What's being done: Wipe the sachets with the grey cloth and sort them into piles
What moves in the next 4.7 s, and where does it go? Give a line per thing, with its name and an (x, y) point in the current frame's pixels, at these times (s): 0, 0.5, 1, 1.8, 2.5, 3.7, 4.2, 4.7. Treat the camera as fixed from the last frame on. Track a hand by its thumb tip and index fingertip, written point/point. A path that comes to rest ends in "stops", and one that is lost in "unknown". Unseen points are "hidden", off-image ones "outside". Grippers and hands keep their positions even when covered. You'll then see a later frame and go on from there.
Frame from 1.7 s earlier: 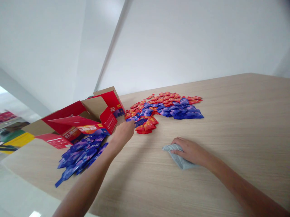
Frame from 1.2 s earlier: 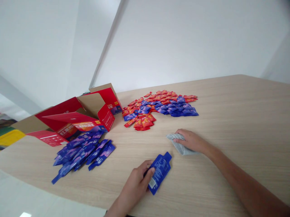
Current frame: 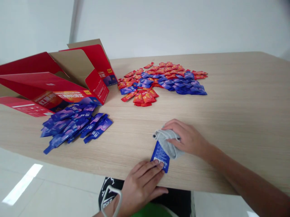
grey cloth: (168, 142) (165, 132) (166, 133) (159, 165) (164, 141) (159, 158) (160, 155) (169, 128)
blue sachet: (161, 156) (162, 152) (161, 151) (160, 146) (159, 154) (159, 144) (160, 142) (160, 151)
left hand: (168, 193)/(167, 173) (164, 187)/(166, 173) (164, 187)/(166, 173) (165, 187)/(163, 175) (165, 186)/(164, 173) (165, 184)/(164, 174) (165, 184)/(164, 173) (167, 188)/(164, 175)
right hand: (166, 141)/(162, 133) (163, 129)/(160, 125) (166, 130)/(163, 126) (163, 161)/(158, 154) (164, 138)/(162, 134) (162, 156)/(158, 152) (165, 151)/(160, 146) (168, 125)/(168, 120)

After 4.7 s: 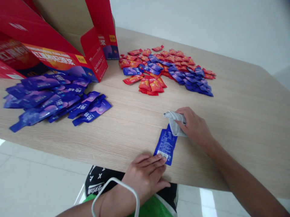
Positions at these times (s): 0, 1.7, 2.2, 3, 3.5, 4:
grey cloth: (176, 123) hidden (185, 123) (183, 128) stops
blue sachet: (166, 145) (22, 75) (40, 81) hidden hidden hidden
blue sachet: hidden hidden hidden (168, 65) (158, 67) (156, 69)
left hand: (172, 184)/(168, 170) (38, 81)/(33, 68) (45, 89)/(41, 77) (172, 116)/(164, 116) (156, 75)/(155, 69) (157, 72)/(157, 68)

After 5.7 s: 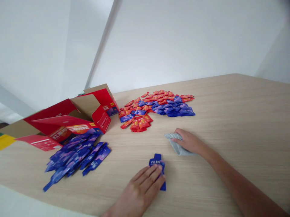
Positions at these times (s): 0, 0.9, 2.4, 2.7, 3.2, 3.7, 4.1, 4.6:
grey cloth: (179, 144) (171, 148) (152, 176) (146, 180) (145, 174) (150, 160) (152, 159) (151, 175)
blue sachet: (157, 171) (150, 177) (145, 179) (143, 180) (145, 180) (146, 176) (146, 175) (147, 180)
left hand: (151, 190)/(166, 179) outside/(162, 209) outside/(160, 205) outside/(159, 207) outside/(159, 207) outside/(158, 205) outside/(159, 206) outside/(159, 207)
right hand: (173, 138)/(175, 137) (166, 143)/(166, 138) (151, 172)/(149, 167) (148, 173)/(145, 169) (147, 167)/(145, 164) (151, 158)/(149, 152) (153, 157)/(152, 152) (152, 171)/(150, 166)

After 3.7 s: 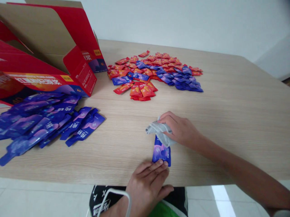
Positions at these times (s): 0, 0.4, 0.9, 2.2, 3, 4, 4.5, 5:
grey cloth: (160, 132) (158, 131) (157, 145) (160, 134) (179, 118) (175, 123) (174, 124) (174, 125)
blue sachet: (162, 149) (161, 148) (161, 153) (162, 150) (169, 144) (11, 104) (25, 106) hidden
left hand: (174, 185)/(171, 172) (175, 187)/(172, 173) (173, 187)/(171, 173) (174, 185)/(172, 172) (167, 159)/(160, 138) (22, 110)/(16, 96) (30, 112)/(26, 102) (76, 143)/(84, 138)
right hand: (161, 130)/(158, 124) (159, 128)/(158, 124) (158, 142)/(156, 137) (161, 131)/(158, 127) (177, 114)/(178, 109) (173, 119)/(171, 115) unknown

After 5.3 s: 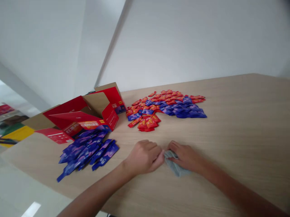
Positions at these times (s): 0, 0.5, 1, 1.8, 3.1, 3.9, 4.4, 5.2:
grey cloth: (175, 163) (172, 165) (173, 165) (175, 160) (180, 151) (160, 167) (160, 172) (157, 172)
blue sachet: (147, 112) (150, 109) (149, 111) (150, 115) (161, 177) (158, 179) (157, 182) (157, 182)
left hand: (162, 154)/(157, 158) (153, 114)/(151, 110) (150, 114)/(148, 110) (151, 119)/(150, 115) outside/(160, 208) outside/(160, 207) stops
right hand: (169, 157)/(169, 153) (166, 162)/(168, 154) (166, 160)/(167, 153) (170, 154)/(170, 150) (175, 147)/(177, 143) (163, 163)/(160, 159) (162, 168)/(159, 163) (160, 167)/(157, 161)

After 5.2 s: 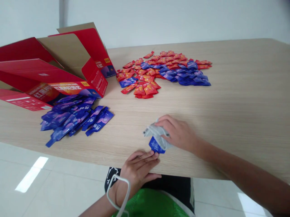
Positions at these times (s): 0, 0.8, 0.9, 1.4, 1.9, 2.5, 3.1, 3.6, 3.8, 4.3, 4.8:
grey cloth: (157, 135) (159, 130) (161, 125) (155, 138) (151, 147) (168, 115) (176, 115) (176, 116) stops
blue sachet: (158, 143) (159, 140) (160, 138) (157, 143) (160, 134) (160, 138) (160, 133) (115, 120) (75, 111) (55, 105) (54, 107)
left hand: (161, 177)/(160, 161) (161, 177)/(160, 161) (161, 178)/(160, 161) (162, 177)/(160, 161) (162, 176)/(160, 161) (163, 177)/(160, 161) (160, 148)/(155, 142) (100, 135)/(107, 125) (64, 126)/(69, 115) (60, 109)/(55, 102) (58, 112)/(54, 106)
right hand: (161, 131)/(157, 126) (161, 127)/(158, 122) (163, 122)/(161, 117) (157, 135)/(154, 131) (157, 138)/(152, 134) (170, 113)/(168, 107) (175, 112)/(175, 105) (174, 113)/(174, 107) (173, 115)/(173, 109) unknown

